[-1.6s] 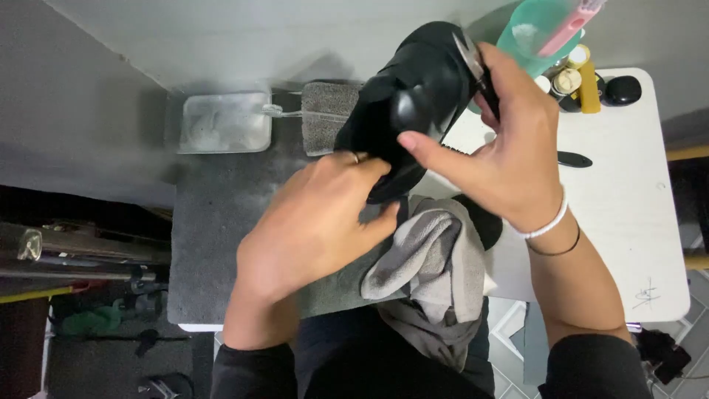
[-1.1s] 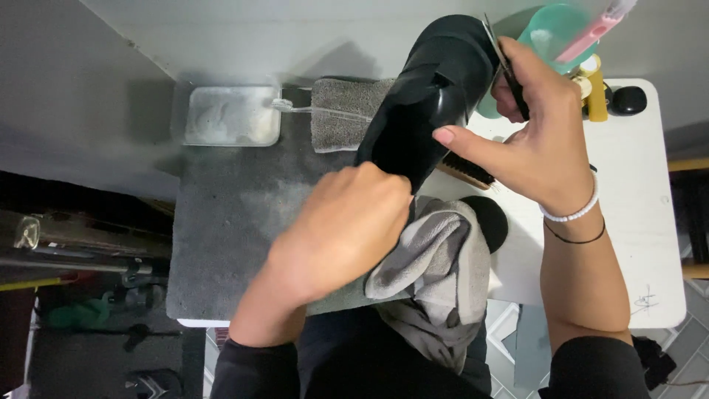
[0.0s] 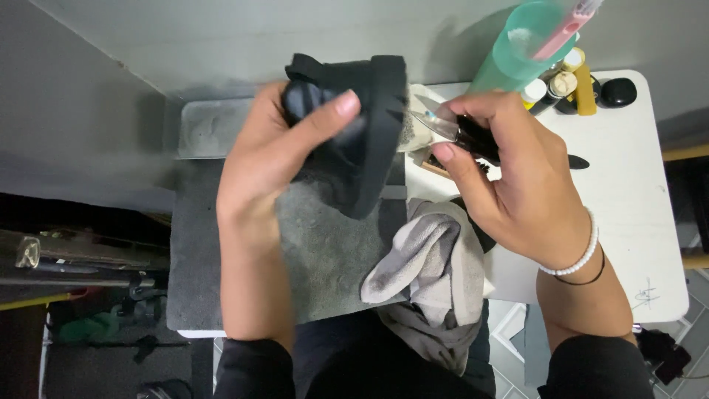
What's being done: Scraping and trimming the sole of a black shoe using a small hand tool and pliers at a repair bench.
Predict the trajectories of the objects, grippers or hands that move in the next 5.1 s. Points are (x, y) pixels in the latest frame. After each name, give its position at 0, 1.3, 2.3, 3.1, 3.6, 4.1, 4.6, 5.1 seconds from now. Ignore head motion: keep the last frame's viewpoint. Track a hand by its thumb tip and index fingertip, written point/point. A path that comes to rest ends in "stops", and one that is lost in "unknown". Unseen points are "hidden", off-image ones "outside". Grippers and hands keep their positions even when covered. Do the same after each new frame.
black shoe with tan sole: (352, 133) (339, 131) (313, 125) (307, 121) (311, 124) (305, 129) (293, 133) (295, 136)
metal snips with black handles: (456, 130) (416, 146) (366, 170) (353, 181) (357, 196) (398, 156) (357, 153) (354, 154)
left hand: (355, 103)/(327, 141) (358, 95)/(303, 120) (299, 57)/(257, 108) (276, 53)/(256, 66) (285, 53)/(253, 101) (281, 66)/(257, 101) (252, 69)/(244, 85) (250, 76)/(245, 74)
right hand: (442, 147)/(457, 112) (426, 157)/(428, 131) (383, 177)/(376, 169) (407, 192)/(360, 178) (403, 197)/(367, 186) (404, 164)/(402, 142) (366, 163)/(361, 143) (367, 158)/(360, 151)

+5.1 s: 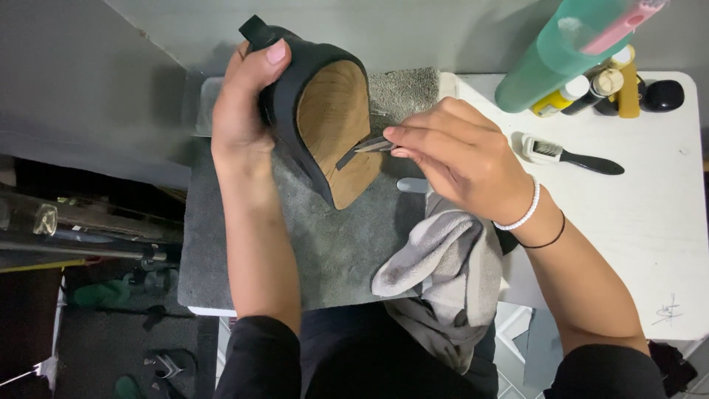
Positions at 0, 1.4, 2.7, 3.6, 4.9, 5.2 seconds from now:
black shoe with tan sole: (319, 120) (318, 116) (318, 116) (317, 118) (341, 135) (347, 137)
metal snips with black handles: (383, 143) (389, 142) (391, 142) (389, 143) (449, 129) (452, 140)
left hand: (279, 52)/(272, 49) (284, 45)/(259, 79) (281, 45)/(260, 75) (283, 43)/(268, 64) (323, 83)/(305, 83) (336, 94)/(309, 97)
right hand: (397, 148)/(390, 140) (394, 150)/(390, 138) (396, 150)/(395, 136) (395, 147)/(391, 136) (460, 142)/(468, 111) (471, 140)/(473, 128)

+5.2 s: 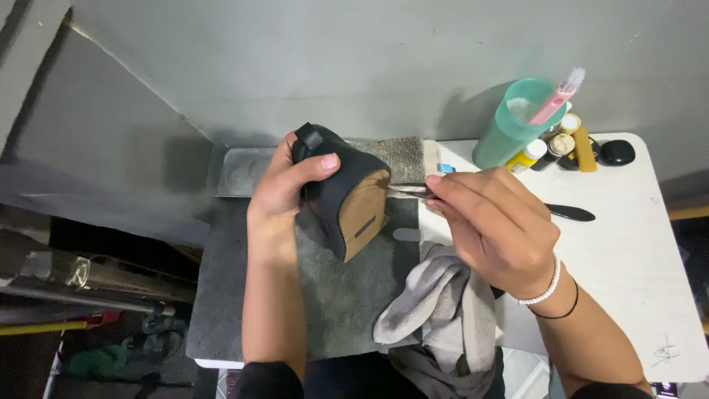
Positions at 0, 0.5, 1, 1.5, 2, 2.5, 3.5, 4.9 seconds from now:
black shoe with tan sole: (343, 194) (358, 203) (359, 203) (355, 205) (355, 205) (353, 198) (360, 198) (353, 185)
metal snips with black handles: (421, 193) (422, 202) (432, 202) (437, 209) (441, 203) (447, 212) (440, 191) (403, 197)
left hand: (334, 161)/(313, 164) (359, 179)/(343, 179) (359, 178)/(340, 178) (359, 174)/(317, 176) (355, 181)/(332, 176) (345, 170)/(324, 147) (357, 166)/(309, 172) (348, 134)/(330, 159)
right hand: (435, 193)/(435, 184) (464, 203)/(438, 201) (448, 202)/(449, 196) (446, 218)/(454, 194) (447, 216)/(459, 190) (451, 225)/(465, 201) (465, 188)/(460, 181) (421, 205)/(414, 189)

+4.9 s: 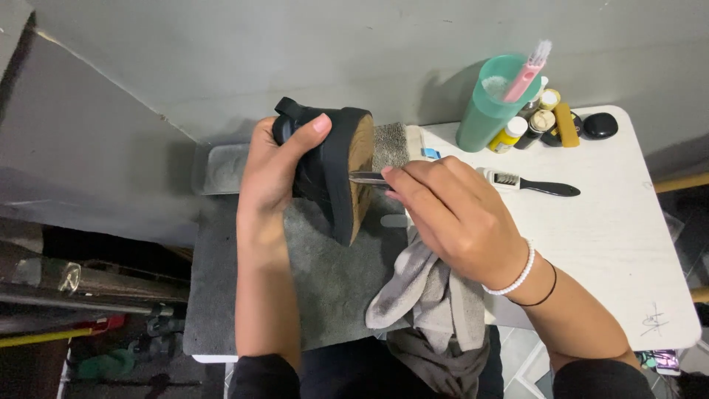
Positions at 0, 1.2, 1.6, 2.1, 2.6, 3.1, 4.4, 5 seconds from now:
black shoe with tan sole: (332, 172) (319, 166) (323, 164) (319, 162) (311, 158) (317, 159) stops
metal snips with black handles: (379, 180) (373, 169) (366, 177) (357, 186) (346, 203) (359, 220) (360, 190) (359, 193)
left hand: (324, 121)/(308, 147) (313, 101)/(296, 146) (315, 107)/(296, 150) (306, 103)/(296, 146) (278, 96)/(264, 126) (292, 99)/(284, 132) (303, 103)/(281, 142) (302, 103)/(281, 141)
right hand: (397, 186)/(389, 171) (386, 174)/(384, 166) (384, 174)/(382, 180) (375, 190)/(373, 196) (365, 208)/(361, 206) (375, 226)/(370, 219) (381, 199)/(378, 195) (391, 201)/(374, 194)

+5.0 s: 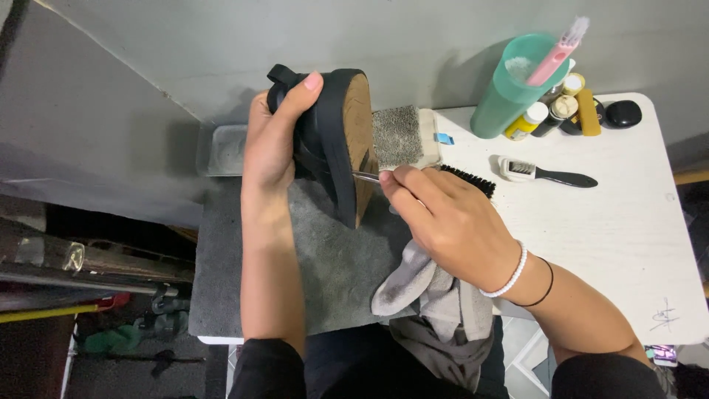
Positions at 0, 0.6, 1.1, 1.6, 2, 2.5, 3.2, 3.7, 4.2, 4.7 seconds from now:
black shoe with tan sole: (332, 144) (331, 140) (329, 139) (329, 141) (344, 150) (348, 163) (340, 139) (342, 138) (341, 138) (331, 135)
metal snips with black handles: (373, 178) (372, 183) (371, 180) (374, 182) (410, 165) (447, 135) (422, 132) (406, 137) (403, 136) (385, 144)
left hand: (315, 79)/(292, 121) (308, 74)/(291, 116) (306, 75)/(290, 114) (311, 75)/(290, 116) (337, 93)/(302, 130) (330, 126)/(310, 118) (323, 87)/(317, 64) (317, 78)/(314, 64) (317, 80)/(314, 67) (295, 73)/(301, 66)
right hand: (406, 188)/(389, 180) (395, 191)/(387, 186) (395, 192)/(388, 188) (391, 195)/(390, 188) (417, 178)/(425, 158) (455, 140)/(458, 112) (436, 145)/(438, 122) (426, 142)/(420, 131) (421, 144)/(416, 131) (407, 160)/(395, 139)

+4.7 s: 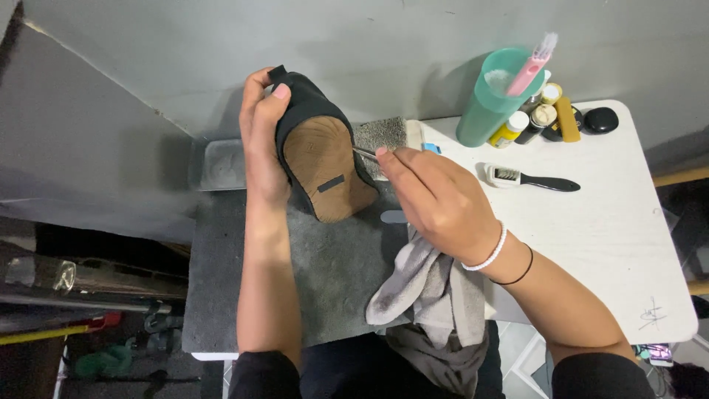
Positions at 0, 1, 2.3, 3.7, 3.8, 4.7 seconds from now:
metal snips with black handles: (372, 156) (369, 162) (376, 173) (389, 154) (387, 152) (366, 176)
right hand: (394, 171)/(381, 151) (396, 174)/(376, 159) (394, 175)/(387, 166) (411, 158)/(398, 143) (412, 158)/(398, 143) (376, 191)/(381, 183)

